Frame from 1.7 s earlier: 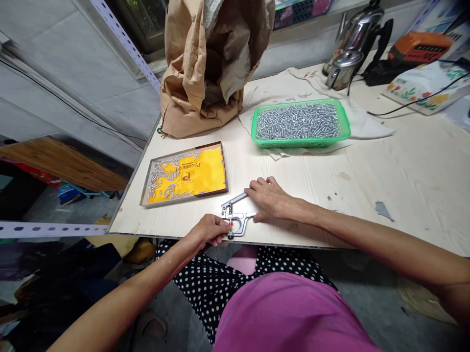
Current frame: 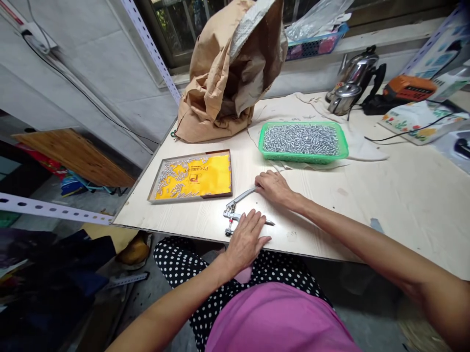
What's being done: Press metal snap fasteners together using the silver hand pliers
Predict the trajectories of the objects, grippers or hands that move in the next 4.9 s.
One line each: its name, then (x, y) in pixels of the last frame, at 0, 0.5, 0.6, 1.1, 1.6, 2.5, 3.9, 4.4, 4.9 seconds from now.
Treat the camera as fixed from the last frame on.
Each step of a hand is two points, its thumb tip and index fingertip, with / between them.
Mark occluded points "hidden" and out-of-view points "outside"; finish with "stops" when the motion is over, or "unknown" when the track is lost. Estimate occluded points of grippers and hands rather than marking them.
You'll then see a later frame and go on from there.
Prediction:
silver hand pliers: (238, 212) (239, 219) (239, 219) (239, 219) (241, 218) (240, 217) (246, 221) (250, 213) (237, 213)
small metal fastener: hidden hidden hidden hidden (227, 216) (229, 225) hidden hidden hidden
left hand: (269, 238)/(269, 219) (205, 202)/(211, 202) (192, 187)/(193, 190) (195, 190)/(193, 197) (227, 216)/(222, 217) (234, 224)/(226, 231) (252, 228)/(253, 206) (254, 217)/(250, 214) (263, 231)/(264, 212)
right hand: (257, 188)/(257, 188) (219, 222)/(220, 225) (220, 202)/(217, 206) (253, 184)/(254, 190) (256, 218)/(253, 222) (257, 222)/(254, 223) (255, 227)/(251, 205) (259, 213)/(259, 215) (260, 202)/(258, 200)

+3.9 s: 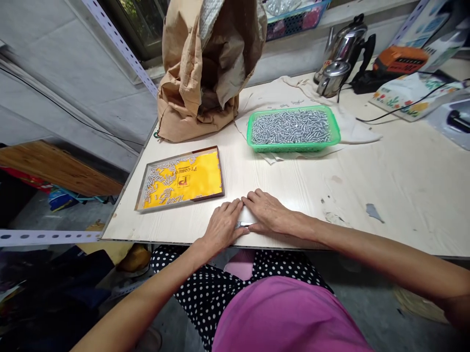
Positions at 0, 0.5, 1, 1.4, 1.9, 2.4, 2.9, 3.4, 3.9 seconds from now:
silver hand pliers: (241, 221) (244, 212) (230, 214) (227, 221) (230, 218) (228, 221) (233, 220) stops
small metal fastener: hidden hidden hidden hidden hidden hidden hidden (215, 220) (222, 231)
left hand: (247, 228)/(246, 205) (248, 216)/(243, 214) (259, 231)/(258, 211) (271, 248)/(264, 223) (259, 241)/(256, 226) (169, 190)/(171, 194) (173, 193)/(176, 195) (212, 219)/(210, 224) (224, 229)/(218, 237)
right hand: (250, 226)/(244, 204) (253, 212)/(253, 213) (253, 200)/(251, 198) (235, 205)/(234, 205) (203, 213)/(203, 219) (264, 135)/(262, 130) (245, 224)/(247, 226) stops

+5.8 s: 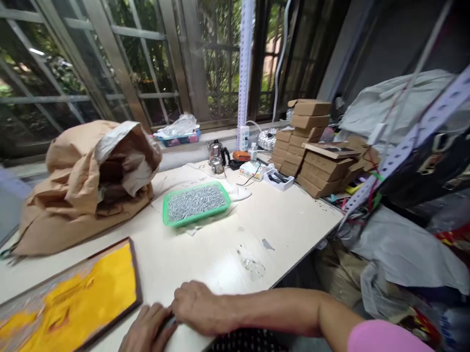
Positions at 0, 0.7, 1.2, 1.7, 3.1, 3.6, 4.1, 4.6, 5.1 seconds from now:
silver hand pliers: (169, 319) (144, 346) (152, 347) outside (146, 346) (148, 343) stops
left hand: (178, 314)/(176, 318) (196, 345)/(193, 322) (201, 347)/(195, 333) outside/(97, 350) outside outside outside outside outside
right hand: (183, 313)/(183, 309) (175, 279)/(177, 278) outside (176, 199)/(177, 196) (167, 338)/(171, 338) (169, 334)/(169, 337) (170, 329)/(170, 335) (168, 338)/(164, 320) (171, 339)/(163, 296)

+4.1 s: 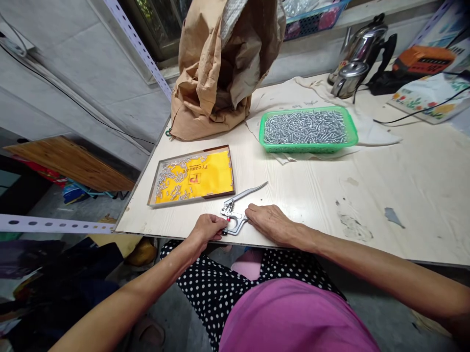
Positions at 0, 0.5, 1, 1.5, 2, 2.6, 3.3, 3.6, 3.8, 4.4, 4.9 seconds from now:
silver hand pliers: (237, 216) (238, 217) (239, 217) (243, 215) (248, 213) (239, 206) (229, 218) (229, 218) (229, 218) (233, 217) (233, 217)
small metal fastener: (225, 226) (227, 228) (226, 229) hidden hidden hidden hidden (220, 178) (269, 114) hidden hidden
left hand: (232, 222)/(227, 227) (230, 226)/(227, 231) (228, 226)/(227, 231) (238, 224)/(238, 209) (244, 217)/(249, 206) (249, 220)/(252, 208) (258, 255)/(260, 249) (183, 191)/(184, 195) (189, 188)/(187, 191) (208, 218)/(209, 220) (218, 220)/(217, 222)
right hand: (251, 218)/(250, 221) (250, 222)/(248, 210) (251, 223)/(248, 196) (250, 223)/(251, 206) (251, 220)/(252, 205) (255, 205)/(252, 196) (222, 226)/(225, 227) (225, 180)/(222, 183) (269, 118)/(266, 120) (247, 222)/(248, 222) (248, 219)/(247, 221)

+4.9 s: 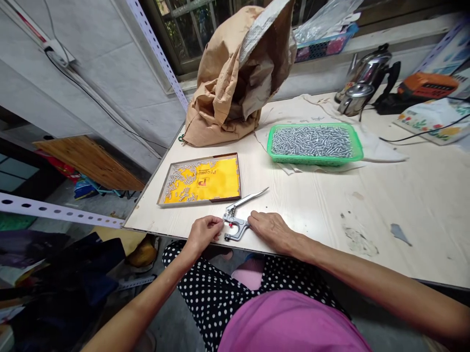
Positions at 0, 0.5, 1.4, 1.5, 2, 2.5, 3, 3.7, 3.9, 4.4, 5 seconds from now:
silver hand pliers: (239, 220) (240, 222) (242, 224) (242, 223) (248, 224) (255, 217) (237, 217) (238, 225) (237, 222) (240, 225) (241, 224)
small metal fastener: (223, 224) (229, 231) (230, 235) (230, 234) hidden hidden hidden hidden hidden hidden hidden
left hand: (224, 223)/(223, 225) (233, 229)/(229, 233) (235, 234)/(230, 238) (233, 234)/(229, 241) (251, 230)/(255, 207) (257, 221)/(254, 218) (260, 231)/(264, 223) (265, 247)/(265, 235) (266, 249)/(267, 234) (208, 172)/(210, 174) (210, 167)/(212, 168)
right hand: (253, 224)/(252, 227) (254, 224)/(252, 227) (253, 234)/(250, 201) (253, 232)/(253, 207) (260, 234)/(256, 211) (262, 219)/(263, 220) (261, 214)/(260, 206) (228, 231)/(228, 232) (224, 230)/(224, 231) (296, 117)/(290, 119) (254, 233)/(253, 230)

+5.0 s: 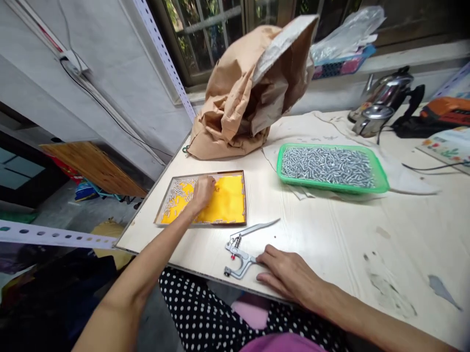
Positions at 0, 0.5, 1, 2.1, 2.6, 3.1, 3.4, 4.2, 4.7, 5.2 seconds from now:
silver hand pliers: (245, 255) (244, 253) (244, 253) (253, 256) (260, 250) (242, 252) (241, 256) (244, 264) (244, 264) (245, 259)
small metal fastener: hidden (231, 262) (232, 267) hidden hidden hidden hidden (277, 164) hidden hidden
left hand: (214, 185)/(216, 187) (234, 261)/(231, 262) (236, 266)/(231, 271) (258, 266)/(263, 239) (265, 260)/(259, 253) (277, 286)/(276, 264) (286, 301)/(284, 275) (221, 226)/(225, 225) (196, 194)/(196, 196) (224, 247)/(223, 249)
right hand: (261, 273)/(261, 268) (264, 262)/(261, 265) (263, 262)/(262, 264) (263, 267)/(262, 242) (266, 256)/(268, 255) (271, 246)/(270, 235) (267, 227)/(266, 225) (281, 172)/(273, 170) (269, 248)/(266, 250) (261, 268)/(261, 270)

